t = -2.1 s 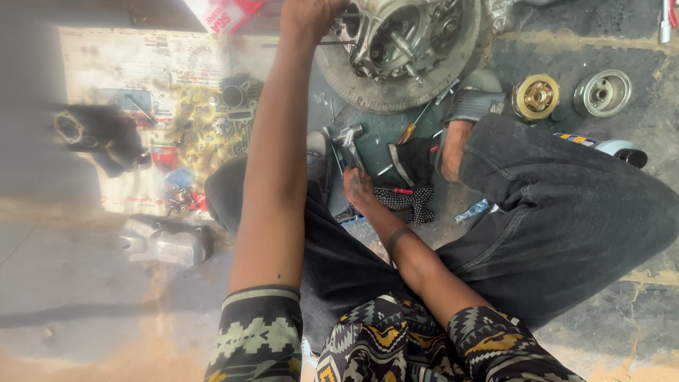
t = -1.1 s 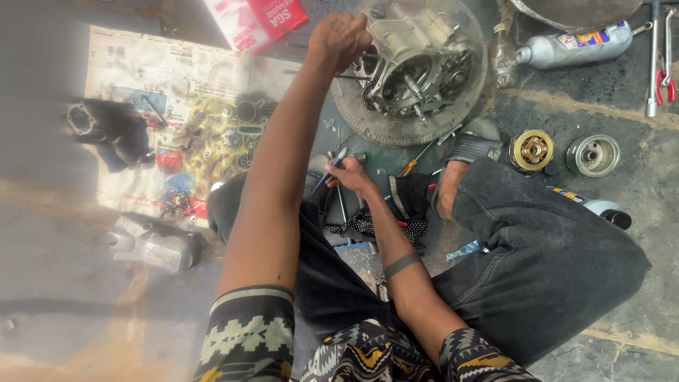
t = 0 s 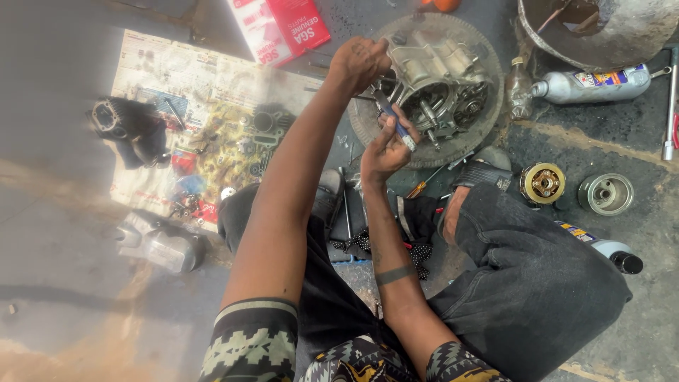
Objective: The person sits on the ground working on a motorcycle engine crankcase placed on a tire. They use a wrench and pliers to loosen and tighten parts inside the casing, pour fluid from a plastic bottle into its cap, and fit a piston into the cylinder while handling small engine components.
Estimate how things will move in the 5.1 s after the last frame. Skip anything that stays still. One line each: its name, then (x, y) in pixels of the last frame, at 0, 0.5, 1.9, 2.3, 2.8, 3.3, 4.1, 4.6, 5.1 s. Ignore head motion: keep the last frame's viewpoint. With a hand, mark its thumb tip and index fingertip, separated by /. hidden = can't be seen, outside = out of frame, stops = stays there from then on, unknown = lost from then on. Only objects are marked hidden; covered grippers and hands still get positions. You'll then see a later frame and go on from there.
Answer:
left hand: (374, 70)/(373, 66) (370, 63)/(370, 62) (360, 68)/(362, 64) (364, 63)/(365, 64) (366, 70)/(369, 67) (372, 68)/(369, 68) (366, 71)/(370, 68) (363, 51)/(375, 46) (321, 91)/(336, 91)
right hand: (390, 118)/(399, 117) (398, 124)/(408, 123) (388, 120)/(396, 116) (393, 124)/(402, 119) (380, 114)/(389, 108) (385, 122)/(392, 116) (380, 117)/(387, 108) (389, 115)/(396, 110) (387, 114)/(412, 111)

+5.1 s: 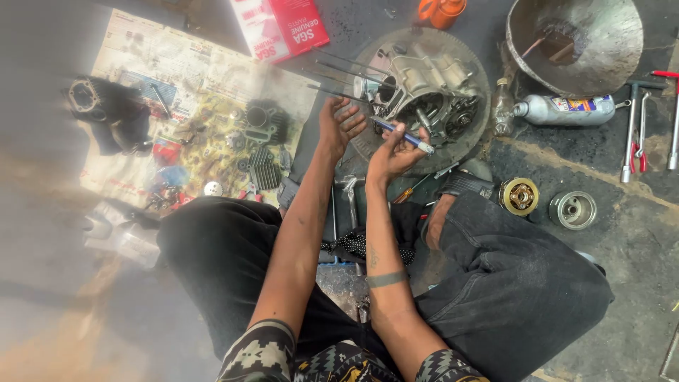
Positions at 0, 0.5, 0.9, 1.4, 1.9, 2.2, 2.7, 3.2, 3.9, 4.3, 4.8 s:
blue-handled flat metal tool: (401, 134) (398, 132) (393, 127) (382, 124) (356, 122) (364, 114) (353, 126) (386, 102) (394, 123) (389, 123) (395, 127)
left hand: (332, 99)/(345, 101) (351, 78)/(370, 89) (342, 75)/(372, 83) (344, 73)/(372, 86) (348, 74)/(379, 85) (347, 74)/(381, 88) (347, 75)/(377, 87) (346, 74)/(374, 85) (345, 76)/(374, 86) (341, 81)/(374, 84) (342, 84)/(373, 88)
right hand: (401, 126)/(423, 125) (395, 127)/(429, 119) (388, 125)/(414, 118) (378, 122)/(399, 108) (354, 131)/(359, 108) (360, 128)/(365, 106) (356, 134)/(359, 115) (376, 117)/(377, 111) (388, 118)/(399, 114) (386, 122)/(402, 120) (388, 130)/(401, 130)

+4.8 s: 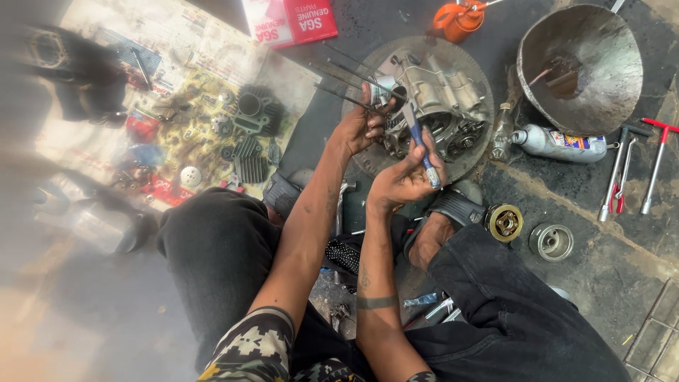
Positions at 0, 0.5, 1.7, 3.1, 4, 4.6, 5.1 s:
blue-handled flat metal tool: (420, 143) (403, 152) (402, 146) (412, 146) (363, 178) (356, 196) (350, 212)
silver piston: (382, 91) (379, 96) (378, 91) (378, 93) (376, 83) (376, 108) (381, 111)
left hand: (361, 82)/(388, 94) (359, 84)/(383, 94) (358, 82)/(383, 98) (356, 81)/(380, 93) (357, 72)/(374, 95) (360, 120)/(382, 90) (375, 112)/(387, 98)
right hand: (413, 144)/(425, 147) (406, 152)/(414, 156) (397, 147)/(404, 146) (405, 139)/(409, 136) (355, 177)/(359, 183) (380, 120)/(371, 109) (383, 116)/(370, 108)

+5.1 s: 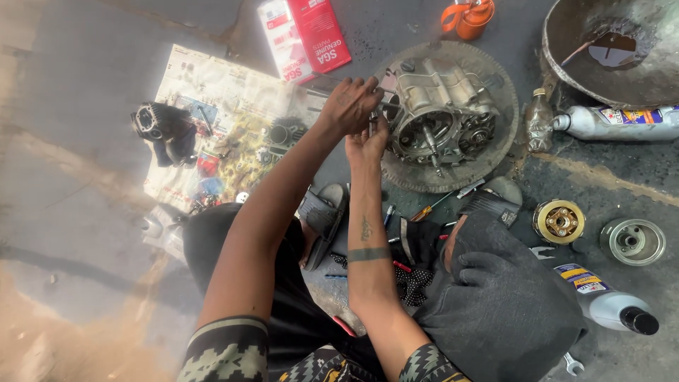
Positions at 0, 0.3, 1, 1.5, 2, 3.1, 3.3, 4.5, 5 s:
red-handled pliers: hidden hidden hidden hidden hidden hidden hidden (511, 250) (516, 271)
silver piston: (380, 110) (376, 108) (373, 104) (371, 100) (366, 102) (368, 98) (369, 93) (360, 90) (382, 113)
left hand: (366, 113)/(375, 97) (371, 119)/(379, 88) (354, 108)/(376, 78) (337, 93)/(312, 90) (359, 90)/(354, 100) (354, 82)/(358, 102) (355, 78)/(356, 101) (342, 86)/(351, 99) (373, 101)/(376, 110)
right hand: (385, 115)/(375, 110) (385, 122)/(378, 113) (373, 128)/(373, 130) (372, 111)/(378, 107) (360, 114)/(366, 110) (355, 107)/(360, 115) (357, 105)/(364, 113) (502, 289)/(501, 291) (495, 273)/(494, 277)

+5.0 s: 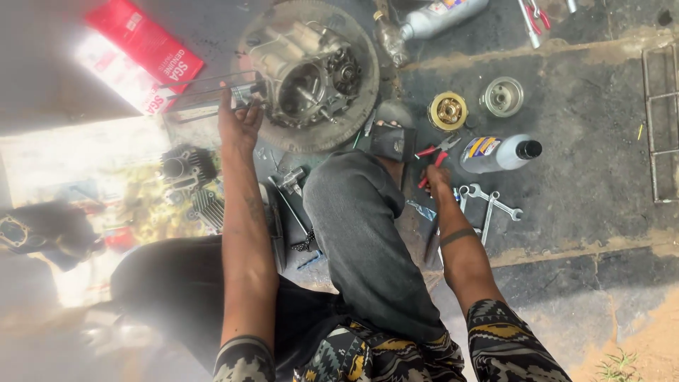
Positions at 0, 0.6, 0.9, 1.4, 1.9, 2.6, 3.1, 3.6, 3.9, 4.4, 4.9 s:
red-handled pliers: (438, 157) (519, 8) (271, 25) (272, 86) (277, 82) (274, 90) (272, 92) (283, 88) (275, 87) (271, 89) (285, 106)
silver piston: (245, 95) (242, 68) (240, 64) (236, 67) (240, 63) (240, 61) (240, 64) (241, 62) (241, 55) (243, 59) (244, 61)
left hand: (224, 87)/(238, 96) (213, 61)/(233, 72) (210, 54)/(232, 67) (210, 56)/(230, 70) (211, 53)/(231, 71) (208, 51)/(230, 72) (209, 53)/(231, 73) (213, 55)/(233, 72) (214, 53)/(230, 74) (215, 56)/(233, 71) (211, 52)/(233, 67)
right hand: (425, 169)/(426, 173) (495, 31)/(473, 18) (264, 62)/(273, 79) (295, 124)/(264, 77) (297, 125)/(274, 77) (290, 134)/(279, 77) (281, 132)/(283, 86) (298, 125)/(283, 72) (285, 127)/(280, 83) (276, 132)/(271, 77) (275, 124)/(278, 124)

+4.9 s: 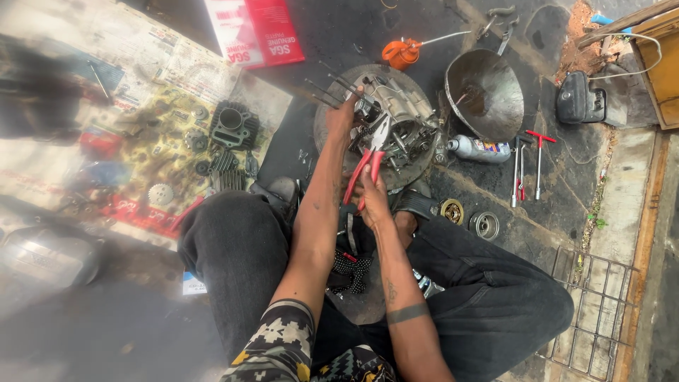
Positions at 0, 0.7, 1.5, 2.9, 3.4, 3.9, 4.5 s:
red-handled pliers: (371, 157) (361, 151) (357, 142) (371, 151) (376, 149) (391, 149) (406, 205)
silver piston: (364, 107) (361, 114) (358, 107) (360, 109) (361, 109) (363, 108) (335, 93)
left hand: (361, 88)/(354, 104) (358, 93)/(353, 104) (353, 92)/(343, 100) (361, 94)/(342, 116) (361, 94)/(340, 118) (360, 90)/(354, 105) (324, 78)/(333, 93)
right hand: (368, 166)/(358, 165) (359, 160)/(339, 159) (357, 156)/(338, 159) (380, 155)/(364, 157) (392, 147)/(366, 151) (393, 183)/(393, 157) (419, 242)/(397, 219)

